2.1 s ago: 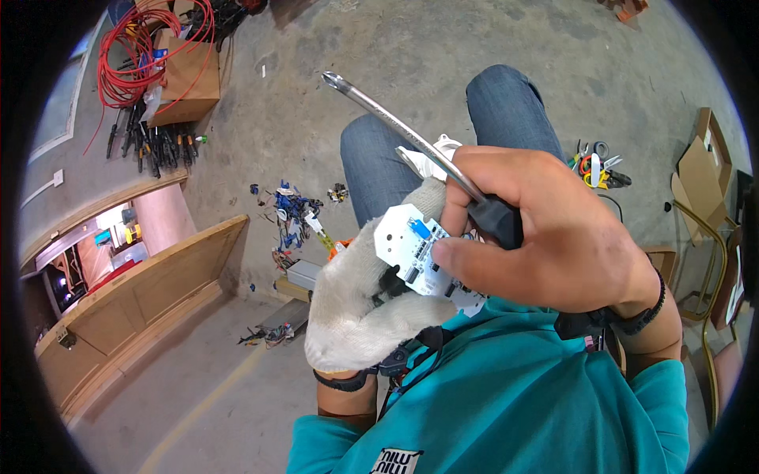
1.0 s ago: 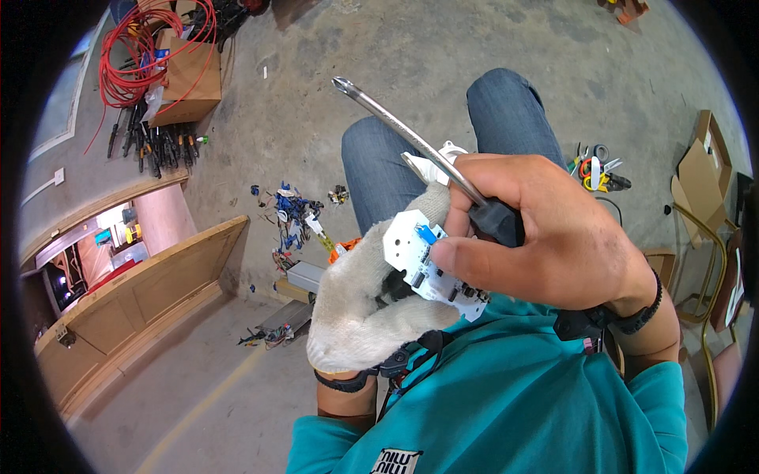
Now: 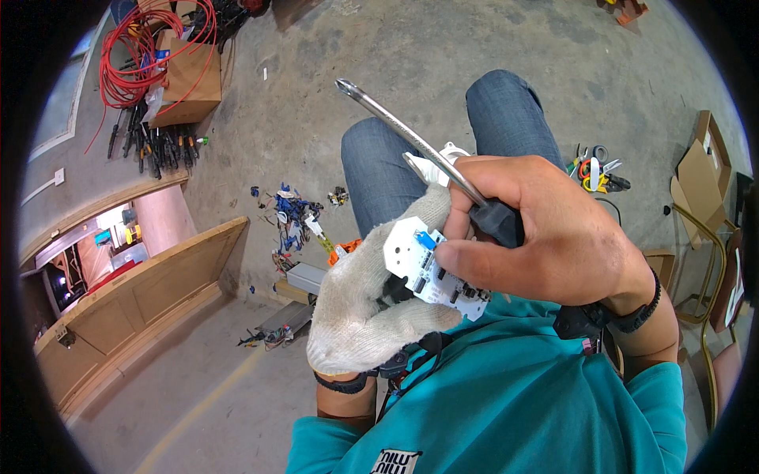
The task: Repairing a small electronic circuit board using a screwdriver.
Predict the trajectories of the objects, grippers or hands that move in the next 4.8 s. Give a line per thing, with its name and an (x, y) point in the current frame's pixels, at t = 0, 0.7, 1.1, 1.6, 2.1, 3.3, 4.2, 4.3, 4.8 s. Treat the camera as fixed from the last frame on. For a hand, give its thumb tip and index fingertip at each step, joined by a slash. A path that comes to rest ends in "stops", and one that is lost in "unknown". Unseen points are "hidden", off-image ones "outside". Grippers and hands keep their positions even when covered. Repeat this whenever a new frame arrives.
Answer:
screwdriver with black handle: (440, 161) (440, 156) (442, 152) (440, 152) (432, 153) (463, 283) (428, 324) (427, 323) (427, 332)
white circuit board: (434, 269) (434, 266) (435, 263) (439, 262) (429, 261) (398, 243) (400, 252) stops
white oval plastic housing: (439, 166) (442, 168) (443, 169) (430, 175) (432, 170) (453, 180) (463, 181) (462, 183) (464, 189)
left hand: (466, 314)/(425, 207) (467, 310)/(417, 194) (474, 306)/(420, 191) (472, 313)/(440, 210) (459, 307)/(427, 201) (445, 303)/(403, 185) (356, 239)/(399, 190) (350, 237)/(392, 194) (337, 238)/(405, 193)
right hand: (451, 259)/(469, 245) (450, 244)/(464, 237) (448, 242)/(462, 235) (449, 243)/(461, 243) (440, 252)/(456, 240) (477, 271)/(457, 252) (478, 288)/(427, 247) (478, 285)/(420, 242) (480, 288)/(420, 257)

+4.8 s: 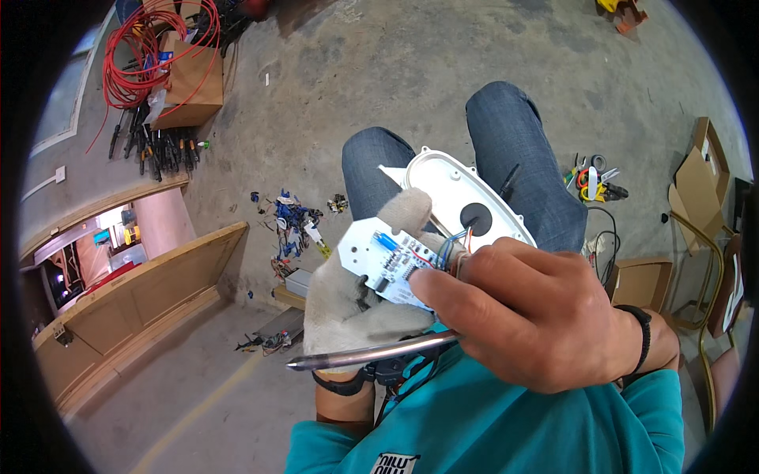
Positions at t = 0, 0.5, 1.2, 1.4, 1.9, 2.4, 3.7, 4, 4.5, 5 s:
screwdriver with black handle: (425, 342) (422, 341) (419, 336) (420, 346) (419, 347) (448, 272) (444, 183) (459, 192) (437, 320) (444, 330)
white circuit board: (396, 263) (400, 267) (383, 264) (382, 265) (390, 266) (399, 261) (434, 265) (419, 278) (409, 269) (408, 265)
white oval plastic housing: (463, 203) (464, 205) (450, 198) (449, 198) (453, 199) (444, 193) (454, 180) (460, 195) (458, 206) (460, 203)
left hand: (338, 250)/(405, 206) (350, 239)/(402, 199) (392, 270)/(387, 202) (364, 272)/(391, 208) (341, 244)/(397, 195) (447, 309)/(411, 204) (455, 309)/(446, 217) (442, 319)/(408, 212) (389, 277)/(411, 205) (440, 288)/(428, 213)
right hand: (476, 299)/(419, 270) (484, 302)/(426, 271) (466, 292)/(417, 258) (467, 296)/(415, 268) (473, 303)/(402, 271) (473, 289)/(421, 245) (466, 249)/(467, 236) (456, 261)/(452, 248) (464, 297)/(421, 269) (471, 299)/(428, 275)

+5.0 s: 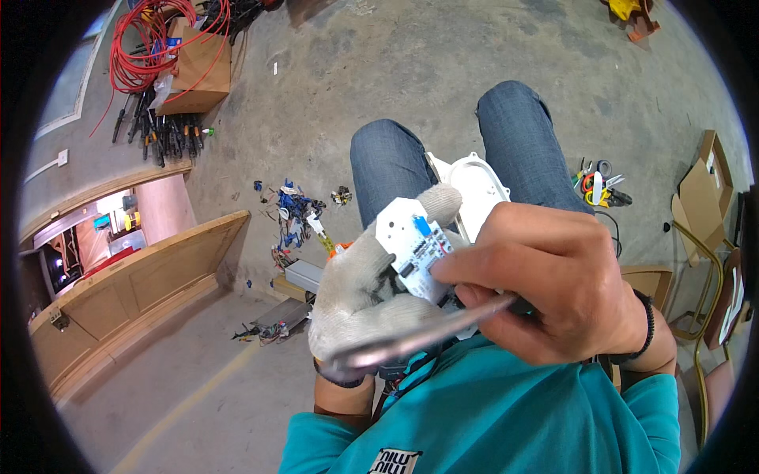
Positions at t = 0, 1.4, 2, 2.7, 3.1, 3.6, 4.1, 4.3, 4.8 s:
screwdriver with black handle: (457, 322) (462, 304) (467, 293) (450, 280) (466, 250) (470, 262) (464, 269) (467, 254) (465, 255)
white circuit board: (422, 256) (428, 260) (421, 246) (444, 237) (442, 236) (432, 226) (424, 226) stops
white oval plastic housing: (476, 196) (471, 193) (472, 187) (468, 196) (461, 189) (444, 183) (438, 187) (436, 181) (435, 181)
left hand: (454, 280)/(442, 205) (389, 234)/(443, 205) (443, 302)/(433, 204) (436, 257)/(457, 215) (472, 291)/(462, 217) (467, 278)/(447, 208) (462, 275)/(442, 208) stops
right hand: (483, 293)/(445, 266) (488, 283)/(444, 256) (484, 292)/(448, 266) (460, 291)/(451, 274) (462, 276)/(463, 259) (457, 276)/(449, 264) (458, 280)/(443, 264) (460, 275)/(443, 258) (454, 279)/(437, 259)

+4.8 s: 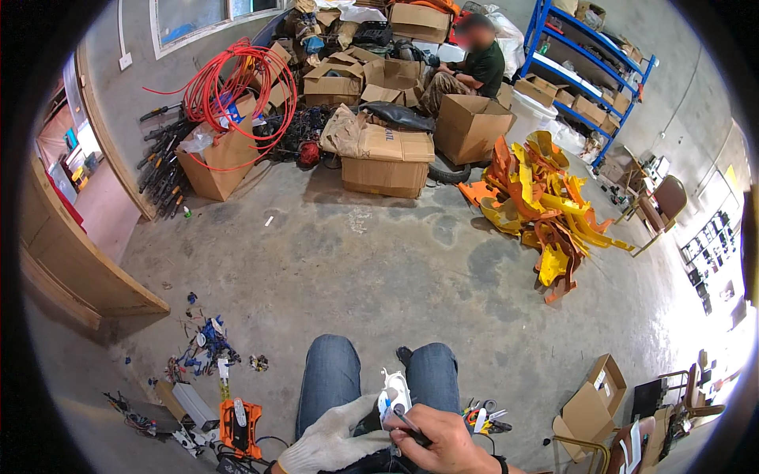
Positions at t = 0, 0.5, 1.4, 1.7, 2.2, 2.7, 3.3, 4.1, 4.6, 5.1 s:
screwdriver with black handle: (410, 424) (408, 425) (401, 402) (400, 401) (384, 412) (393, 406) (380, 413) (393, 380) (396, 381) (396, 414)
white circuit board: (387, 409) (382, 408) (367, 392) (362, 392) (354, 387) (354, 389) (352, 389) (358, 397) stops
white oval plastic housing: (396, 390) (396, 389) (391, 369) (387, 376) (382, 377) (380, 378) (381, 378) (384, 377) (406, 373) (387, 381)
left hand: (397, 437)/(392, 404) (391, 435)/(387, 398) (373, 413)/(375, 364) (369, 412)/(369, 368) (366, 405)/(360, 364) (365, 404)/(359, 363) (366, 408)/(357, 366) (369, 417)/(360, 369) (370, 416)/(360, 374) (360, 410)/(358, 374)
right hand: (401, 435)/(396, 424) (400, 436)/(397, 427) (399, 413)/(388, 401) (395, 408)/(388, 399) (387, 417)/(375, 402) (391, 417)/(377, 399) (383, 425)/(368, 405) (381, 410)/(381, 387) (380, 414)/(388, 401) (387, 420)/(383, 399)

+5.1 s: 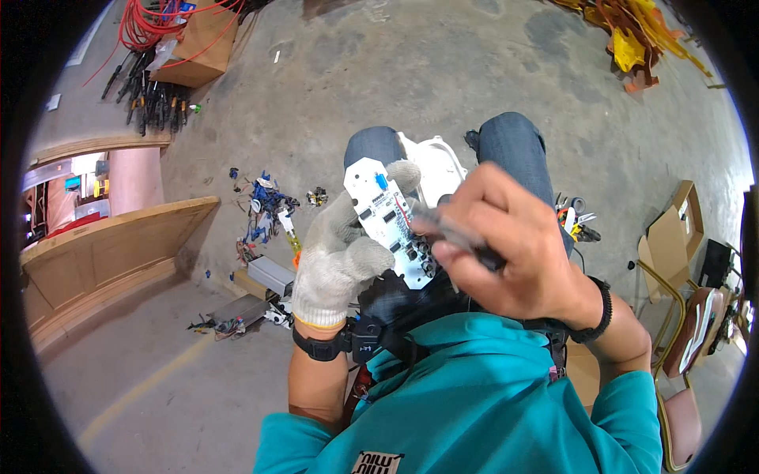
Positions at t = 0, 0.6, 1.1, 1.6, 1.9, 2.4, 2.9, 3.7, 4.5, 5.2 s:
screwdriver with black handle: (460, 237) (425, 273) (437, 270) (432, 261) (462, 231) (435, 253) (442, 240) (454, 224) (434, 224) (432, 322)
white circuit board: (389, 222) (391, 217) (391, 217) (398, 219) (401, 223) (399, 218) (397, 217) (400, 220) (400, 217) (238, 344)
white oval plastic housing: (438, 175) (441, 183) (447, 181) (452, 183) (451, 179) (453, 181) (449, 176) (448, 171) (446, 169) (347, 224)
left hand: (392, 242)/(394, 172) (406, 247)/(397, 178) (381, 219)/(395, 183) (420, 260)/(407, 196) (417, 266)/(403, 188) (422, 259)/(405, 185) (427, 258)/(408, 180) (420, 256)/(405, 188) (414, 257)/(402, 187) (417, 290)/(388, 227)
right hand: (447, 249)/(431, 211) (444, 282)/(423, 250) (444, 284)/(419, 254) (448, 275)/(425, 232) (450, 272)/(426, 222) (448, 266)/(421, 220) (453, 261)/(421, 217) (446, 263)/(422, 204) (451, 254)/(415, 209) (396, 377)/(369, 353)

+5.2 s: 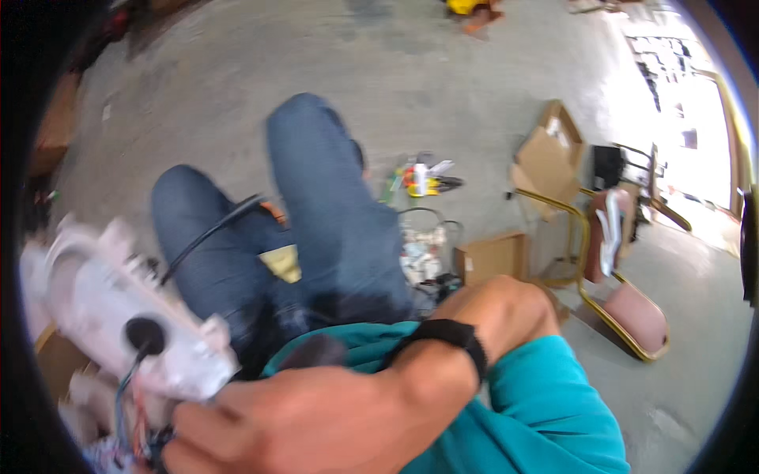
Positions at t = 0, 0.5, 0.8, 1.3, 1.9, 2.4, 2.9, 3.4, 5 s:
screwdriver with black handle: (201, 404) outside (223, 464) (200, 428) (192, 415) (192, 417) (190, 411) (192, 413) (212, 425)
white circuit board: (109, 456) (136, 389) (134, 366) (125, 348) (141, 341) (133, 343) (146, 338) (143, 341) (162, 344)
white oval plastic housing: (128, 314) (172, 262) (187, 254) (175, 258) (201, 245) (186, 251) (199, 247) (187, 252) (200, 249)
left hand: (215, 350)/(170, 294) (194, 426)/(143, 311) (128, 364)/(150, 281) (150, 385)/(130, 279) (102, 341)/(151, 280) (96, 350)/(131, 274) (133, 327)/(150, 284) (139, 339)/(148, 278) (201, 363)/(163, 295)
right hand: (188, 466)/(147, 456) (246, 398)/(150, 400) (248, 387)/(148, 382) (245, 377)/(137, 361) (232, 372)/(130, 346) (228, 374)/(127, 345) (235, 366)/(122, 346) (234, 372)/(123, 345) (249, 382)/(138, 363)

